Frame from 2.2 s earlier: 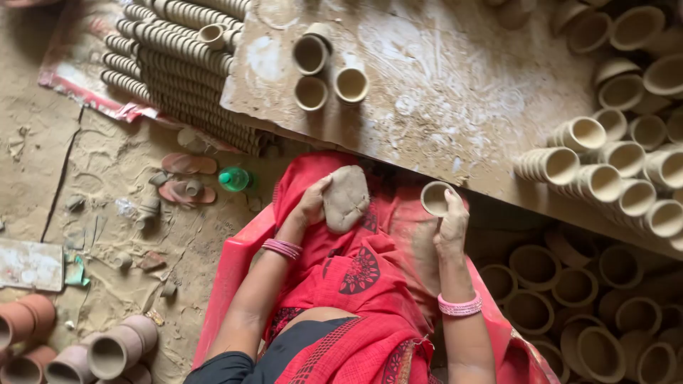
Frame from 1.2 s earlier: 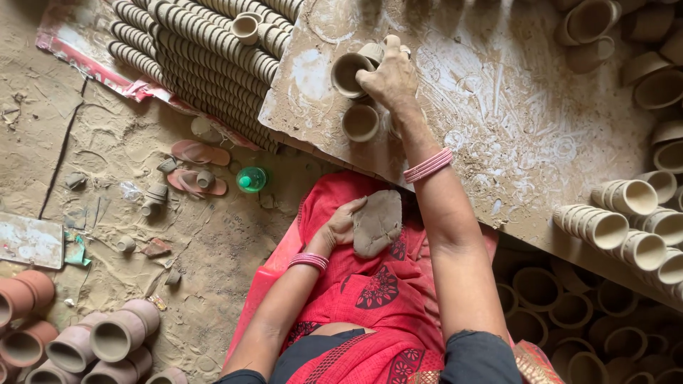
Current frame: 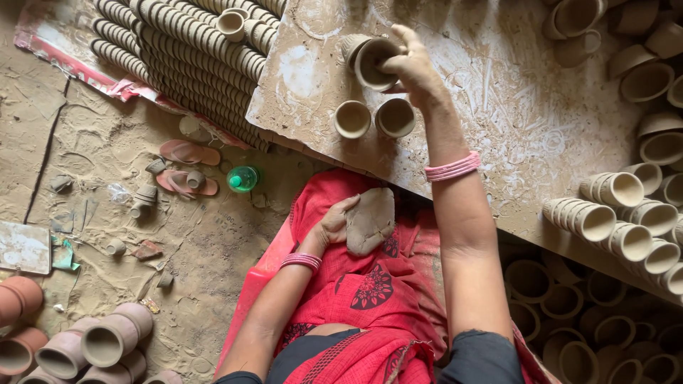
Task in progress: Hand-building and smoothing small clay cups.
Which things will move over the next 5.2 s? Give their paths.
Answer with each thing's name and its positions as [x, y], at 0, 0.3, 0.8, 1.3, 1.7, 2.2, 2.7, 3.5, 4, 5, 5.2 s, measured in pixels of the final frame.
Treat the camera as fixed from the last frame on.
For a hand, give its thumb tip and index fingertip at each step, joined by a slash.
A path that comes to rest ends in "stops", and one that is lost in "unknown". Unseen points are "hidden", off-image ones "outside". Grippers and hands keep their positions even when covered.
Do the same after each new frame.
grey sanding pad: [370, 221] [374, 226] [376, 227] [385, 215] [410, 203] [387, 213] [368, 216] [354, 226] [358, 233] [362, 230] [364, 230]
short stack of clay cups: [376, 62] [358, 67] [367, 53] [241, 162] [259, 201] [187, 237] stops
patterned clay cup: hidden hidden hidden hidden hidden hidden hidden outside outside [428, 6] [460, 51]
pair of small clay cups: hidden hidden hidden hidden hidden hidden hidden outside outside [481, 24] [519, 76]
left hand: [358, 195]/[380, 197] [361, 200]/[383, 205] [365, 204]/[385, 208] [369, 194]/[389, 192] [366, 215]/[375, 208] [335, 214]/[349, 207] [345, 199]/[360, 193] [339, 199]/[363, 204] [345, 205]/[368, 213] [351, 201]/[373, 209] [353, 199]/[376, 206]
right hand: [382, 68]/[399, 26] [365, 72]/[384, 22] [366, 55]/[365, 16] [216, 178]/[200, 141] [233, 213]/[240, 182] [228, 190]/[239, 170] [271, 173]/[264, 163] [426, 67]/[439, 51] [420, 4]/outside [441, 28]/[437, 25] [472, 67]/[468, 72]

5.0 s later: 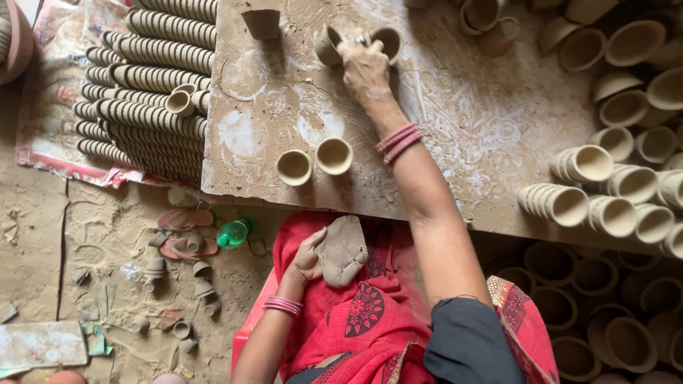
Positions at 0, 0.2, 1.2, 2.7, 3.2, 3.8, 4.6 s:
grey sanding pad: [343, 251] [343, 250] [351, 257] hidden [422, 285] [439, 273] [422, 244]
small ribbed clay cup: [261, 23] [261, 23] [276, 43] [495, 293] [482, 293] [467, 294] [438, 307]
patterned clay cup: [329, 45] [369, 74] hidden [429, 232] stops
pair of small clay cups: [382, 44] [432, 77] [476, 98] stops
left hand: [325, 227]/[348, 229] [325, 225]/[349, 225] [333, 234]/[359, 235] [482, 331]/[493, 295] [448, 344]/[490, 339] [459, 288]/[442, 251] [415, 231]/[429, 215]
right hand: [357, 53]/[353, 51] [395, 77]/[395, 82] [283, 45]/[279, 37] [500, 251]/[471, 246] [404, 276]/[374, 271] [457, 265]/[441, 258] [427, 273]/[423, 258]

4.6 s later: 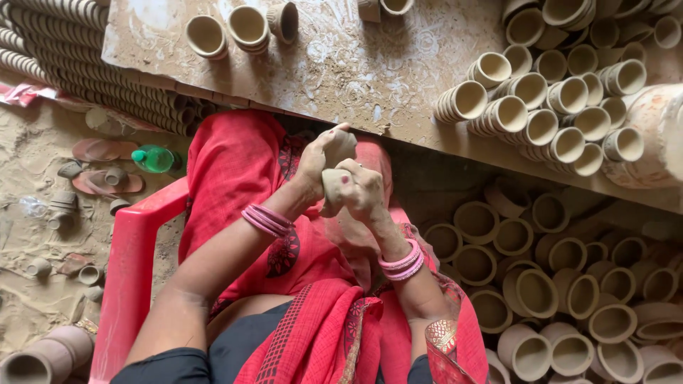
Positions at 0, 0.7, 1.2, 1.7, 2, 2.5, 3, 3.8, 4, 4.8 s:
grey sanding pad: [338, 151] [309, 182] [337, 183] [311, 167] [311, 207] [308, 191] [304, 172] [305, 178] [308, 173] [308, 168]
small ribbed clay cup: [337, 187] [363, 194] [343, 180] [333, 185] [328, 187] hidden hidden hidden [343, 194] [333, 189]
left hand: [331, 134]/[346, 124] [361, 238]/[393, 229] [345, 160]/[349, 137] [357, 205]/[374, 187] [328, 146]/[339, 129] [350, 157]/[360, 131] [363, 211]/[378, 182] [363, 188]/[373, 157] [363, 239]/[381, 218] [351, 222]/[368, 203]
right hand: [338, 173]/[341, 169] [349, 169]/[355, 167] [340, 167]/[337, 171] [332, 179]/[332, 170] [325, 181]/[333, 178] [343, 172]/[343, 157] [339, 181]/[345, 174] [331, 182]/[336, 179] [335, 179]/[339, 178] [325, 189]/[327, 179]

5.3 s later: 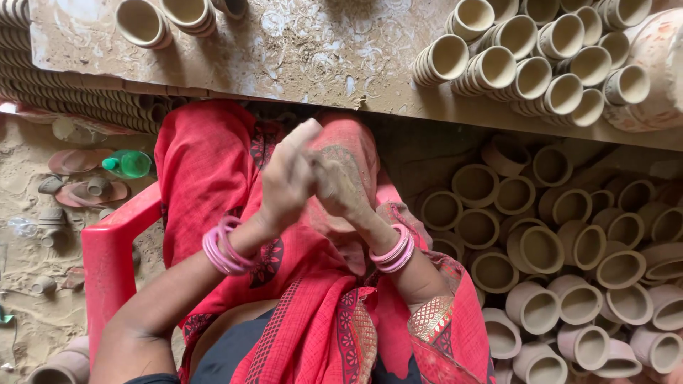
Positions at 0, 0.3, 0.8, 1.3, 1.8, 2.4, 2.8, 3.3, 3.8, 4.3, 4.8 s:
grey sanding pad: [284, 165] [287, 169] [292, 175] [258, 131] [321, 185] [301, 172] [288, 148] [290, 123] [292, 97] [335, 172] [275, 125]
small ribbed clay cup: [328, 169] [335, 165] [353, 154] [355, 154] [345, 161] [339, 165] [344, 158] [340, 145] [346, 150] [347, 155] [331, 158]
left hand: [302, 156]/[314, 131] [312, 157]/[319, 131] [278, 127]/[295, 122] [306, 160]/[314, 133] [336, 195]/[355, 170] [330, 189]/[338, 171] [332, 190]/[352, 176] [342, 176]/[348, 157] [324, 158]/[339, 153] [347, 184]/[352, 163] [301, 185]/[330, 158]
right hand: [315, 175]/[310, 171] [305, 174]/[307, 158] [325, 162]/[357, 129] [371, 131]/[339, 140] [357, 151]/[338, 139] [353, 144]/[328, 149] [345, 144]/[338, 137] [348, 138]/[339, 135] [356, 127]/[332, 135] [364, 139]/[341, 136] [344, 134]/[321, 145]

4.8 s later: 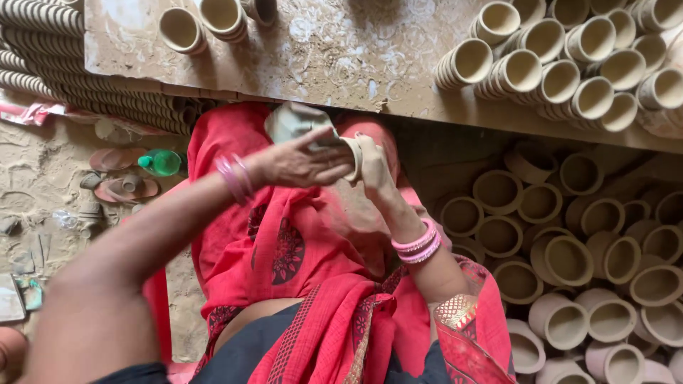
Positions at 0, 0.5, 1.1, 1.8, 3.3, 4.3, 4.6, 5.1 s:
grey sanding pad: [298, 127] [346, 162] [306, 156] [323, 161] [342, 167] [290, 160] [293, 165] [349, 181]
small ribbed clay cup: [351, 160] [388, 154] [380, 167] [371, 158] [366, 158] [384, 170] [374, 165] [365, 162]
left hand: [320, 186]/[349, 161] [342, 186]/[364, 158] [359, 195]/[375, 169] [367, 185]/[382, 163] [349, 185]/[365, 167] [289, 187]/[303, 146] [338, 193]/[353, 171] [355, 200]/[371, 172]
right hand: [364, 137]/[341, 148] [370, 154]/[376, 141] [389, 147]/[364, 151] [386, 143]/[359, 145] [382, 136]/[357, 136] [392, 137]/[364, 166] [353, 178]/[363, 154] [383, 149]/[360, 136]

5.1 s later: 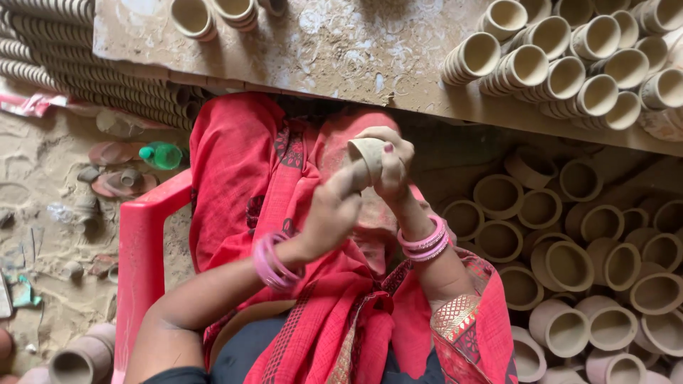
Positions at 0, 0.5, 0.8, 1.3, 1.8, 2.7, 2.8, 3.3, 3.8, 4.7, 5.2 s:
grey sanding pad: [350, 178] [306, 158] [309, 148] [284, 140] [324, 135] [363, 174] [352, 173] [346, 167] [318, 157] [358, 175] [356, 173]
small ribbed clay cup: [367, 159] [357, 156] [361, 148] [384, 150] [392, 154] [377, 160] [370, 161] [363, 155] [382, 161] [365, 157] [367, 162]
left hand: [356, 197]/[372, 169] [347, 179]/[358, 173] [351, 178]/[366, 160] [289, 154]/[297, 122] [318, 167]/[334, 137] [364, 193]/[389, 172] [361, 192]/[379, 176] [346, 190]/[365, 175] [330, 184]/[350, 159] [369, 189]/[372, 164] [365, 189]/[373, 179]
right hand: [385, 147]/[362, 134] [366, 128]/[345, 140] [384, 125]/[358, 137] [409, 127]/[380, 134] [406, 136]/[368, 150] [398, 154]/[370, 145] [379, 148]/[361, 140] [375, 141]/[361, 142] [357, 158]/[375, 142] [381, 136]/[357, 137] [385, 146]/[360, 146]

